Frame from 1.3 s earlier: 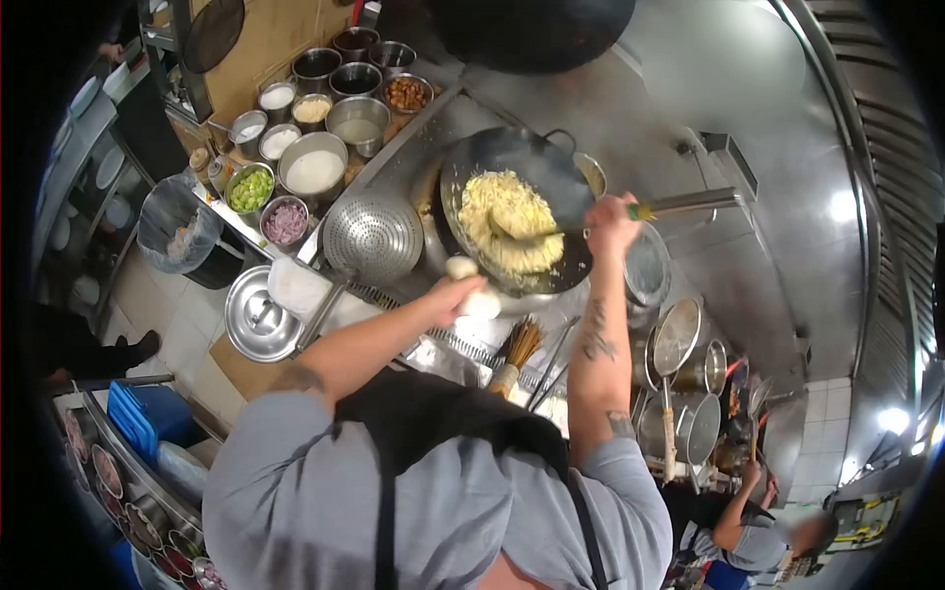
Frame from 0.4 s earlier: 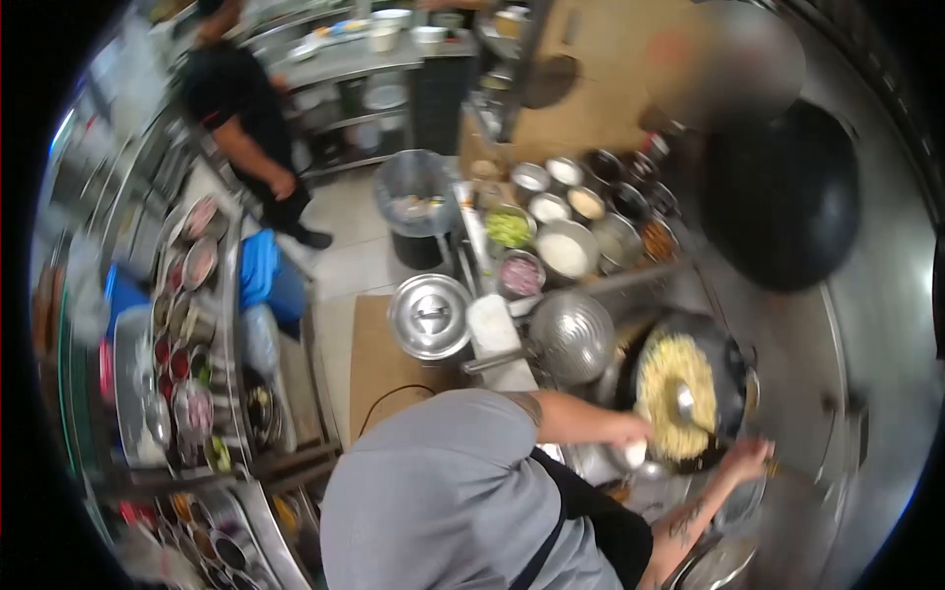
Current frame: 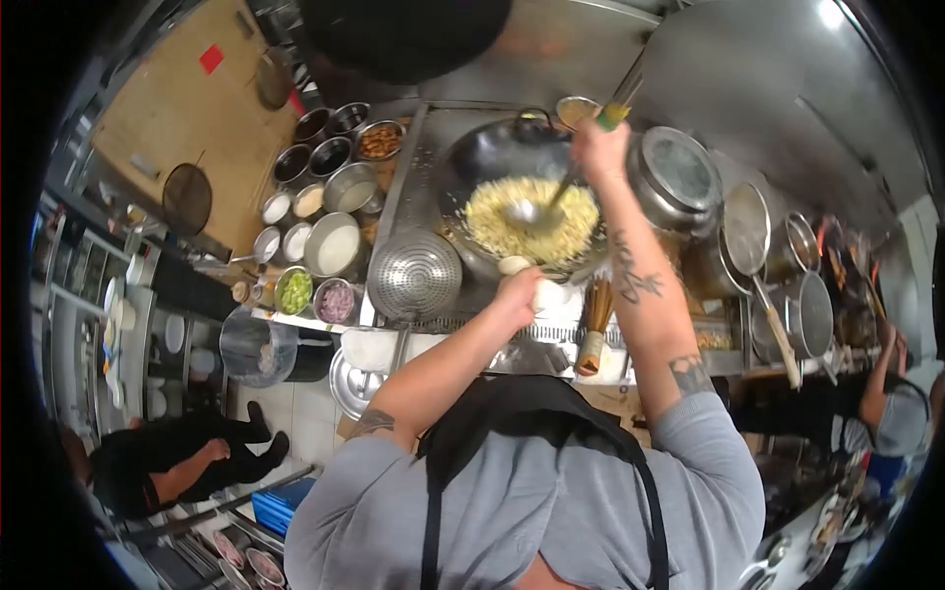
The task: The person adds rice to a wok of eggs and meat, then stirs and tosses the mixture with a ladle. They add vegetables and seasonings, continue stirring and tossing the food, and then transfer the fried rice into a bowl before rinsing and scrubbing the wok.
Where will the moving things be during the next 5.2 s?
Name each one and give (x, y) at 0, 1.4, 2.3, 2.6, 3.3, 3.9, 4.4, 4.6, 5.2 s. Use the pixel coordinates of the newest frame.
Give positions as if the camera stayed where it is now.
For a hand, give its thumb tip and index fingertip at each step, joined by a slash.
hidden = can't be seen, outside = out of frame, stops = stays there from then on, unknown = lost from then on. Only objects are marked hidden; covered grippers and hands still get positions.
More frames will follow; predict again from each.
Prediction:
long steel ladle with green band: (576, 167) (586, 162) (632, 163) (607, 180) (609, 153) (551, 124) (595, 134) (596, 125) (600, 154)
white folded cloth: (537, 285) (517, 285) (430, 347) (446, 330) (438, 340) (453, 333) (440, 344) (492, 314) (553, 296)
egg fried rice: (529, 220) (533, 198) (531, 186) (529, 182) (531, 188) (520, 192) (522, 192) (513, 194) (516, 235)
left hand: (544, 276)/(549, 278) (514, 267)/(523, 268) (414, 351)/(427, 334) (424, 338)/(451, 315) (420, 346)/(431, 334) (444, 345)/(452, 330) (438, 347)/(448, 331) (484, 308)/(495, 301) (554, 289)/(556, 289)
right hand: (584, 113)/(590, 125) (584, 121)/(597, 131) (633, 127)/(644, 138) (596, 157)/(612, 165) (594, 118)/(598, 128) (524, 108)/(532, 116) (593, 92)/(601, 101) (588, 80)/(603, 85) (597, 97)/(612, 106)

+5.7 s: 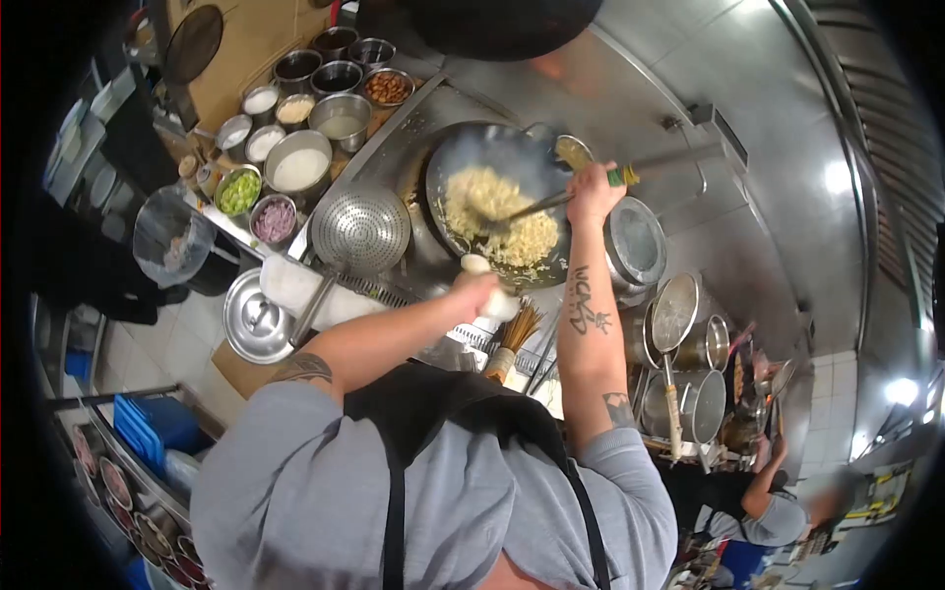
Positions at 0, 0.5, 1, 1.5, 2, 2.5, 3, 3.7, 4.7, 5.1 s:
black wok: (499, 204) (495, 217) (509, 189) (518, 202) (516, 194) (518, 209) (518, 207) (508, 213) (500, 206) (499, 227)
long steel ladle with green band: (569, 196) (584, 193) (574, 213) (526, 295) (536, 299) (586, 320) (579, 301) (550, 284) (616, 336) (558, 365)
white folded cloth: (490, 292) (471, 320) (484, 275) (478, 275) (484, 278) (490, 296) (488, 284) (467, 315) (431, 296) (427, 324)
egg fried rice: (499, 217) (502, 195) (518, 204) (553, 255) (521, 210) (505, 238) (501, 225) (525, 194) (507, 203) (519, 268)
left hand: (503, 286)/(502, 286) (490, 309)/(491, 305) (495, 260)/(497, 262) (486, 257)/(491, 272) (495, 256)/(498, 267) (490, 281)/(498, 286) (491, 282)/(499, 284) (474, 306)/(481, 307) (438, 287)/(441, 275) (433, 316)/(436, 303)
right hand: (600, 158)/(607, 169) (607, 157)/(616, 172) (563, 198)/(572, 207) (524, 290)/(514, 294) (530, 327)/(535, 320) (595, 339)/(588, 327) (582, 313)/(580, 302) (564, 316)/(560, 308) (607, 339)/(605, 329) (548, 333)/(552, 336)

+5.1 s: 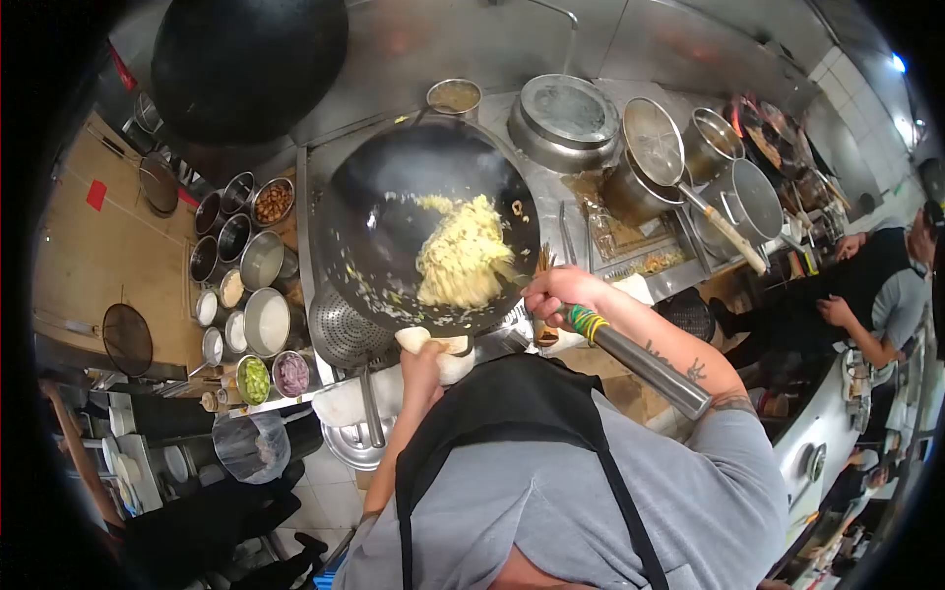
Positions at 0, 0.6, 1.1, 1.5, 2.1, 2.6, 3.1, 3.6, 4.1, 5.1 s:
black wok: (431, 226) (422, 220) (438, 227) (448, 228) (453, 224) (468, 324) (572, 334) (592, 352) (605, 311) (632, 366)
long steel ladle with green band: (561, 310) (557, 317) (667, 499) (724, 580) (701, 575) (738, 534) (707, 482) (707, 487) (676, 441) (723, 583)
white folded cloth: (444, 355) (443, 335) (424, 324) (426, 315) (440, 316) (465, 431) (529, 464) (551, 442) (534, 443) (548, 435)
egg fried rice: (464, 254) (464, 236) (464, 245) (466, 245) (474, 245) (483, 296) (575, 268) (589, 303) (609, 284) (761, 532)
left hand: (441, 347)/(438, 333) (435, 321)/(441, 314) (412, 309)/(419, 309) (411, 300)/(421, 303) (421, 306)/(435, 305) (452, 403)/(466, 390) (528, 443)/(544, 430) (551, 431)/(567, 424) (539, 433)/(542, 419) (555, 420)/(566, 417)
right hand: (528, 291)/(534, 290) (544, 304)/(557, 316) (670, 481)/(666, 476) (731, 565)/(730, 573) (716, 569)/(720, 568) (725, 544)/(738, 523) (698, 499)/(698, 476) (701, 490)/(701, 481) (664, 427)/(663, 422) (736, 568)/(734, 571)

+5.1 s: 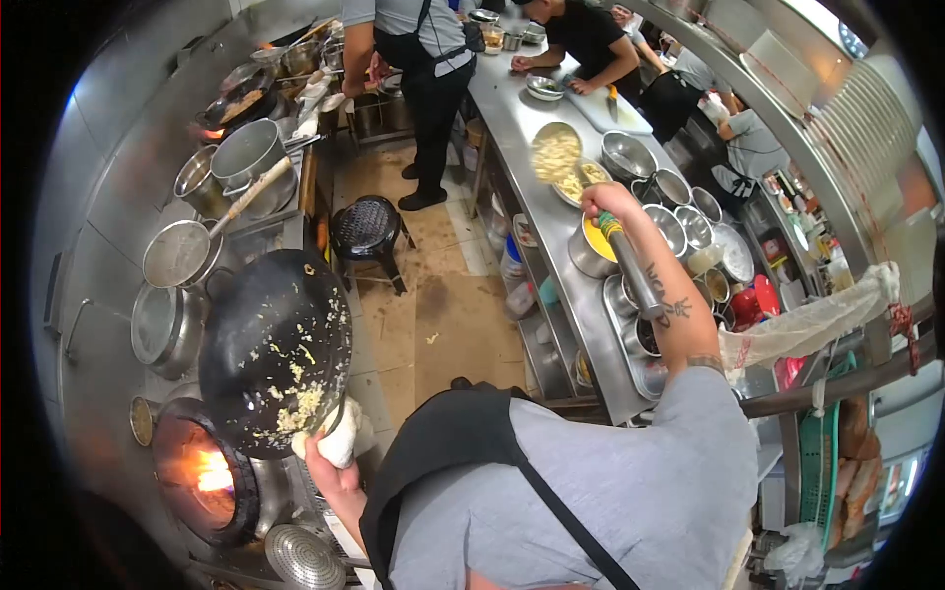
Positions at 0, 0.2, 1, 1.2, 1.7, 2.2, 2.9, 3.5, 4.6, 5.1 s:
black wok: (276, 351) (272, 356) (246, 390) (232, 360) (240, 363) (247, 382) (206, 482) (189, 477) stops
long steel ladle with green band: (602, 214) (604, 208) (371, 249) (322, 298) (340, 356) (600, 170) (538, 199) (124, 365) (140, 333) (134, 332)
white folded cloth: (337, 437) (338, 438) (359, 444) (304, 408) (347, 430) (314, 476) (273, 530) (252, 487) (251, 476) (290, 489)
egg fried rice: (561, 162) (576, 181) (576, 181) (576, 181) (576, 181) (576, 181) (576, 181) hidden hidden hidden
left hand: (316, 431)/(324, 416) (319, 436)/(325, 420) (312, 440)/(303, 422) (281, 419)/(284, 405) (325, 433)/(318, 427) (292, 473)/(297, 463) (254, 535)/(253, 524) (232, 489)/(232, 482) (227, 483)/(227, 473) (265, 509)/(263, 491)
right hand: (584, 198)/(586, 201) (599, 206)/(602, 198) (387, 273)/(362, 246) (338, 315)/(315, 280) (331, 363)/(323, 359) (585, 159)/(586, 157) (525, 208)/(527, 194) (130, 350)/(135, 364) (165, 343)/(162, 331) (141, 315)/(141, 325)

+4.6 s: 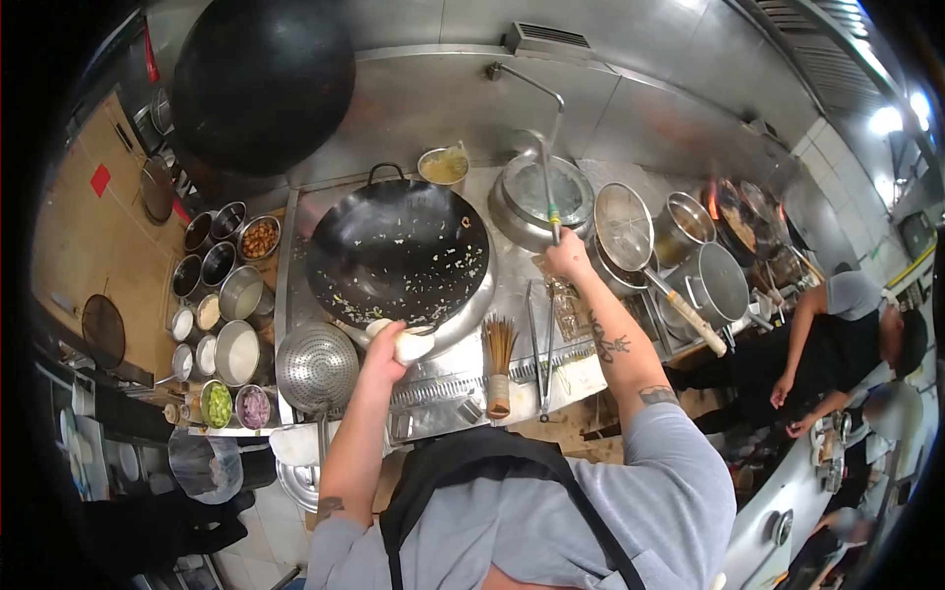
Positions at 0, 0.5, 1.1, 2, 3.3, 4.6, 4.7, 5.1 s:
long steel ladle with green band: (551, 206) (565, 224) (512, 324) (565, 224) (323, 302) (327, 247) (330, 255) (330, 272)
white folded cloth: (408, 342) (400, 395) (416, 391) (394, 422) (425, 410) stops
bamboo wok brush: (499, 366) (499, 366) (499, 366) (499, 366) (495, 361) (416, 255) (414, 273) (429, 252)
left hand: (399, 324)/(410, 322) (381, 379)/(399, 374) (406, 377)/(419, 373) (392, 419)/(390, 403) (299, 296)/(301, 287) (322, 207)/(323, 201) (321, 213)/(322, 205) (324, 244)/(326, 234)
right hand: (547, 249)/(555, 237) (588, 239)/(578, 239) (601, 425)/(579, 392) (570, 257)/(572, 253) (490, 384)/(506, 364) (427, 278)/(431, 270) (430, 277)/(431, 269) (434, 273)/(439, 269)

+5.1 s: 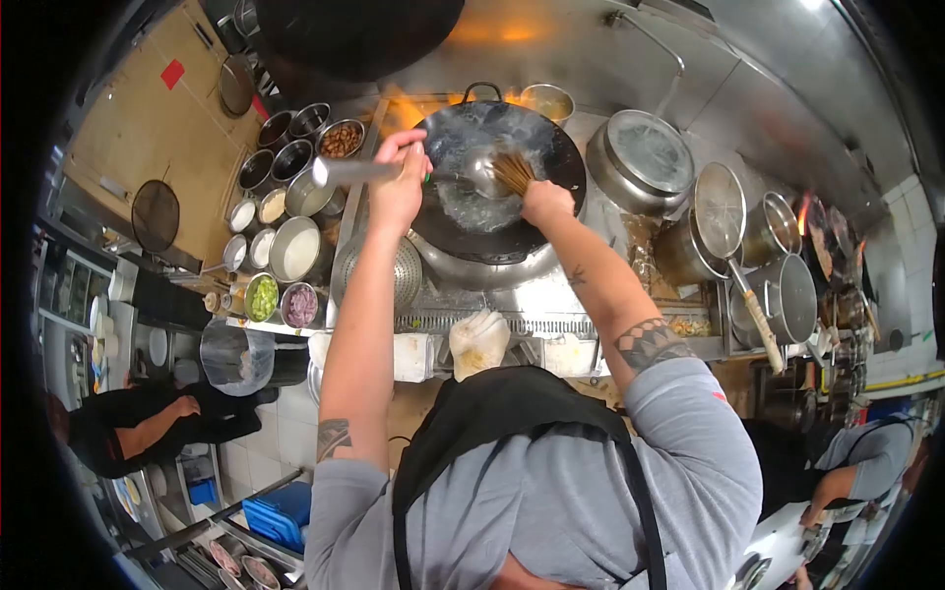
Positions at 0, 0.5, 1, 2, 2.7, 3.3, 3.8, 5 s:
long steel ladle with green band: (421, 173) (477, 232) (447, 229) (430, 205) (581, 283) (632, 293) stops
white folded cloth: (478, 342) (478, 342) (478, 342) (478, 342) (478, 342) (478, 342) (484, 341) (484, 271)
bamboo wok brush: (523, 181) (525, 186) (537, 177) (632, 147) (710, 385) (672, 314) (457, 158) (656, 352)
left hand: (418, 144)/(422, 135) (428, 270)/(440, 264) (379, 293)/(382, 261) (426, 253)/(415, 258) (590, 278)/(583, 289) (567, 318)/(563, 311) (475, 356)/(455, 336) (483, 249)/(498, 259)
right hand: (525, 203)/(530, 200) (533, 212)/(535, 207) (572, 188)/(573, 181) (643, 201)/(647, 170) (692, 404)/(701, 398) (669, 359)/(683, 333) (464, 181)/(467, 167) (638, 386)/(651, 369)

